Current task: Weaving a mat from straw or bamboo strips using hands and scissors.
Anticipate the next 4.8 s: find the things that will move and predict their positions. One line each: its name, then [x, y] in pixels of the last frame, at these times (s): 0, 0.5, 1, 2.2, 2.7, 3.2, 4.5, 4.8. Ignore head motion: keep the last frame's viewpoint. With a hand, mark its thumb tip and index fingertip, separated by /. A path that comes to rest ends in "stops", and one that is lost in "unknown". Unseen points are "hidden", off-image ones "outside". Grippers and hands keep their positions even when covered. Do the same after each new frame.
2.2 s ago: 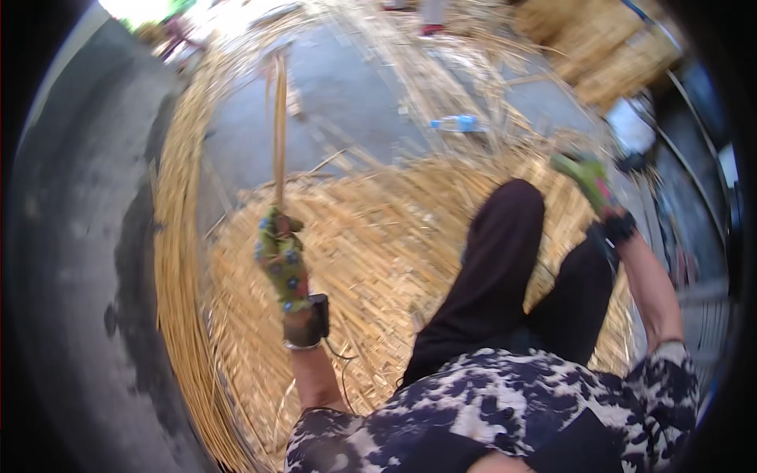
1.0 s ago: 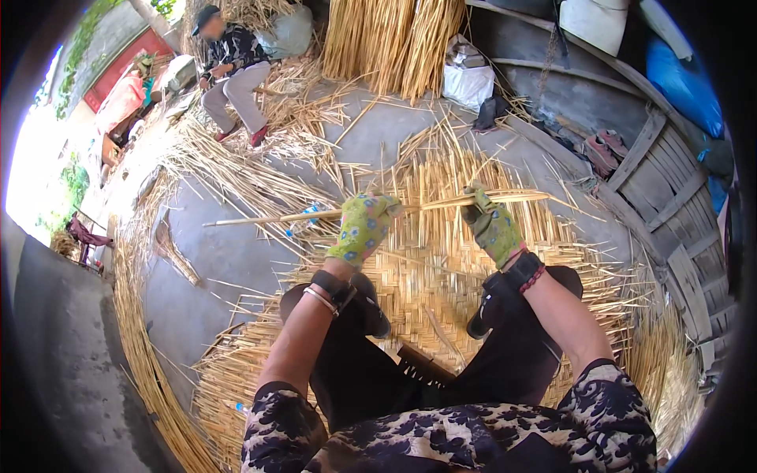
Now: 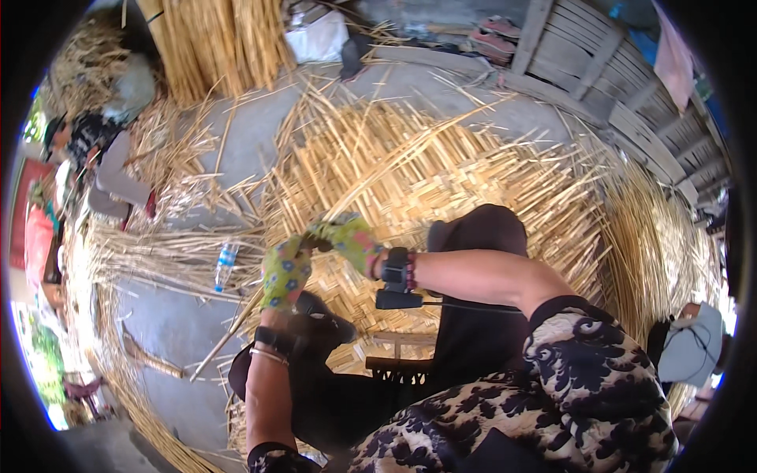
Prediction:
long flat straw strip: [349, 199] [374, 181] [388, 111] [385, 156] [381, 79] [242, 179] [359, 194] [363, 200]
left hand: [311, 248]/[309, 247] [311, 242]/[305, 246] [305, 252]/[310, 254] [331, 208]/[331, 216] [348, 265]/[333, 223] [260, 216]/[257, 206] [371, 189]/[367, 186] [377, 195]/[373, 190]
right hand: [316, 232]/[314, 233] [318, 230]/[320, 232] [335, 244]/[332, 249] [357, 244]/[348, 243] [355, 181]/[352, 179] [393, 210]/[393, 210] [379, 188]/[380, 186] [390, 191]/[391, 195]

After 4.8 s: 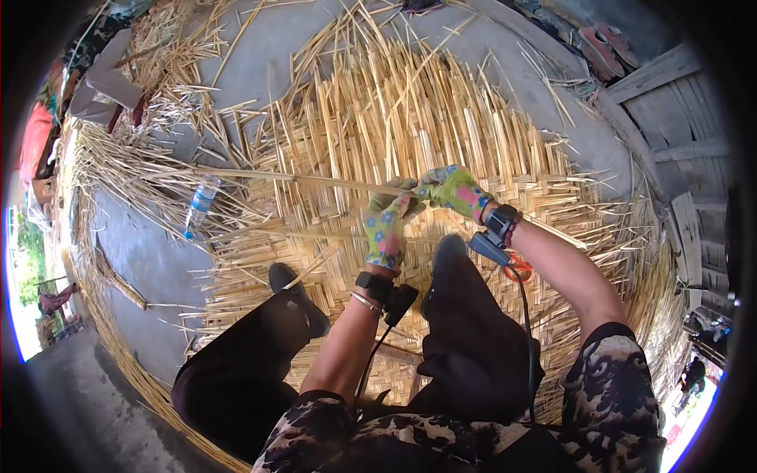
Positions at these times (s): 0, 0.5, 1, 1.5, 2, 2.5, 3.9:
long flat straw strip: [384, 189] [395, 209] [390, 207] [390, 213] [382, 205] [387, 199] [383, 181]
left hand: [407, 193]/[401, 180] [426, 216]/[422, 205] [400, 211]/[400, 205] [401, 218]/[400, 211] [404, 219]/[404, 207] [396, 201]/[394, 193] [347, 158]/[342, 150]
right hand: [424, 188]/[423, 194] [450, 213]/[438, 212] [427, 213]/[414, 217] [419, 225]/[411, 228] [408, 233]/[401, 229] [408, 207]/[407, 208] [439, 216]/[434, 213]

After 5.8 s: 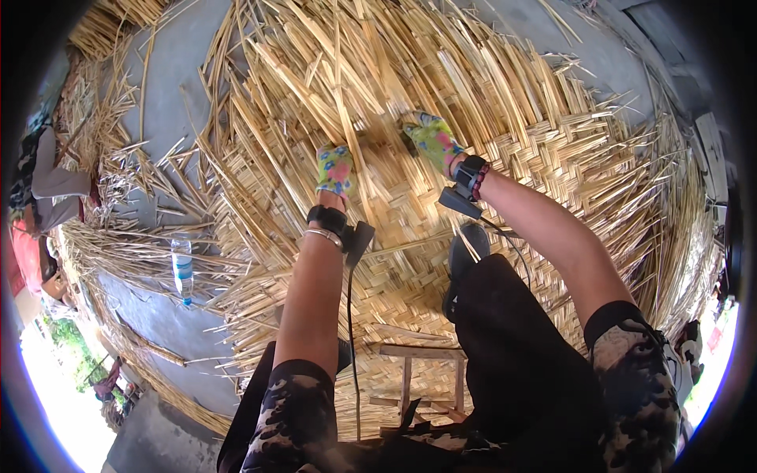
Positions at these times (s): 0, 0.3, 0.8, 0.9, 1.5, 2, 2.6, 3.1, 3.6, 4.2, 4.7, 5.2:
long flat straw strip: [381, 122] [386, 120] [381, 133] [383, 130] [402, 166] [418, 166] [422, 168] [423, 166] [423, 167] [438, 152] [468, 140] [450, 144]
left hand: [335, 145]/[344, 143] [326, 137]/[341, 132] [335, 129]/[343, 121] [319, 159]/[314, 150] [326, 211]/[333, 216] [446, 151]/[442, 142] [436, 139]/[427, 138] [431, 139]/[422, 140] [430, 141]/[419, 136] [446, 149]/[436, 144] [494, 136]/[487, 128] [487, 122]/[475, 126]
right hand: [407, 133]/[400, 118] [413, 132]/[410, 115] [394, 148]/[388, 140] [412, 151]/[408, 144] [410, 159]/[423, 145] [461, 153]/[465, 148] [465, 96]/[472, 88] [451, 106]/[456, 100] [441, 120]/[452, 107] [507, 118]/[499, 110] [538, 129]/[530, 123] [508, 106]/[504, 100]

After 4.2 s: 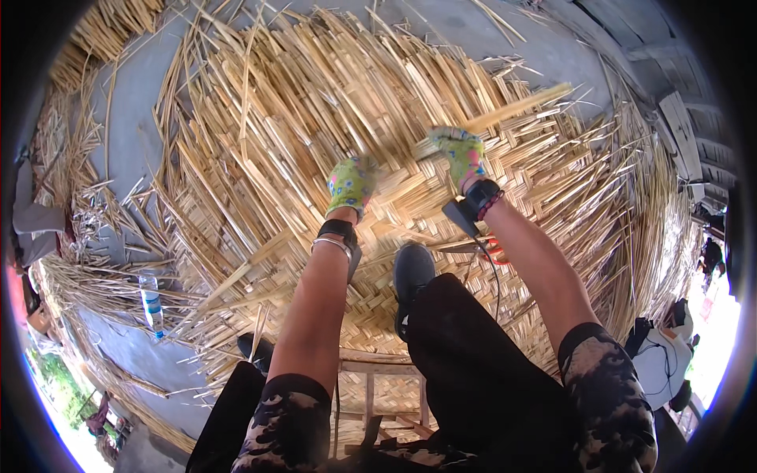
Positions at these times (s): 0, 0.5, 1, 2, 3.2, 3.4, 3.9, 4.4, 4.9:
long flat straw strip: [373, 175] [421, 154] [409, 153] [426, 147] [431, 163] [423, 158] [422, 146] [411, 157] [407, 157]
left hand: [380, 171]/[371, 167] [430, 152]/[422, 144] [418, 139]/[408, 144] [424, 145]/[416, 141] [413, 167]/[388, 158] [418, 162]/[391, 155] [408, 157]/[377, 144] [406, 159]/[378, 150] [402, 147]/[380, 140]
right hand: [441, 131]/[433, 124] [473, 138]/[465, 134] [442, 118]/[438, 114] [446, 120]/[438, 111] [455, 120]/[453, 114] [443, 129]/[444, 114] [447, 121]/[442, 117] [451, 133]/[445, 118] [441, 129]/[441, 124]

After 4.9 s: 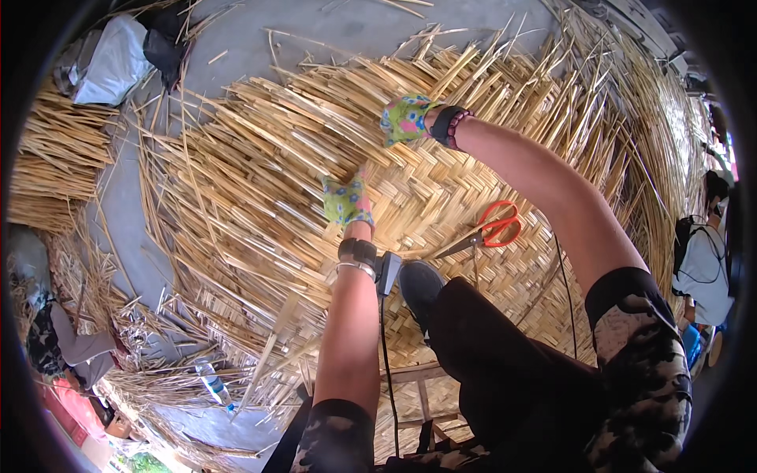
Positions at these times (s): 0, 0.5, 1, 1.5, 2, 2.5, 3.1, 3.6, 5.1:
left hand: [364, 172]/[343, 173] [369, 153]/[346, 144] [408, 128]/[398, 138] [426, 123]/[420, 129] [427, 121]/[419, 114] [416, 163]/[404, 144] [261, 342]/[267, 327] [250, 288]/[239, 277] [260, 331]/[253, 324]
right hand: [394, 135]/[393, 129] [446, 109]/[451, 105] [431, 83]/[423, 80] [435, 90]/[432, 84] [446, 81]/[435, 84] [456, 84]/[449, 77] [298, 304]/[284, 304] [284, 295]/[290, 287] [281, 315]/[282, 312]

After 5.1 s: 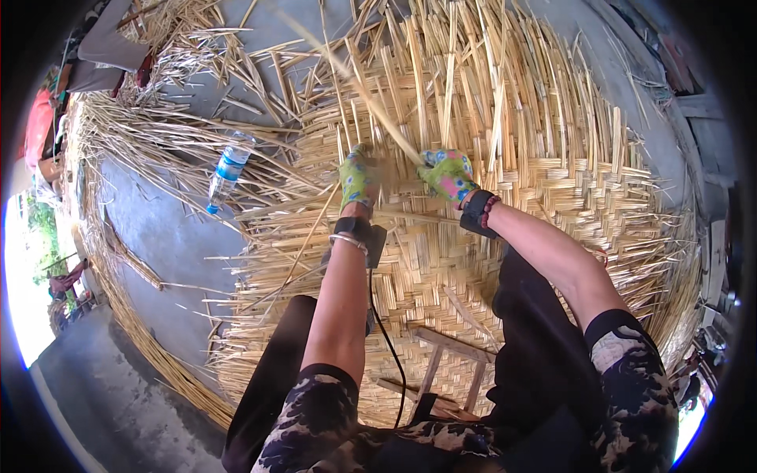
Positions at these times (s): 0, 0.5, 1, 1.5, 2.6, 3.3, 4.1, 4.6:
thin straw strip: [412, 216] [412, 216] [412, 216] [412, 216] [412, 216] [412, 216] [412, 216] [466, 228]
left hand: [378, 161]/[375, 149] [407, 162]/[395, 148] [403, 160]/[403, 152] [412, 169]/[408, 156] [338, 168]/[334, 153] [368, 175]/[348, 165] [395, 163]/[377, 144] [465, 153]/[450, 132]
right hand: [423, 168]/[422, 168] [434, 161]/[436, 158] [422, 165]/[420, 148] [426, 164]/[428, 144] [357, 171]/[363, 175] [456, 171]/[463, 145] [460, 67]/[463, 57] [560, 256]/[559, 249]

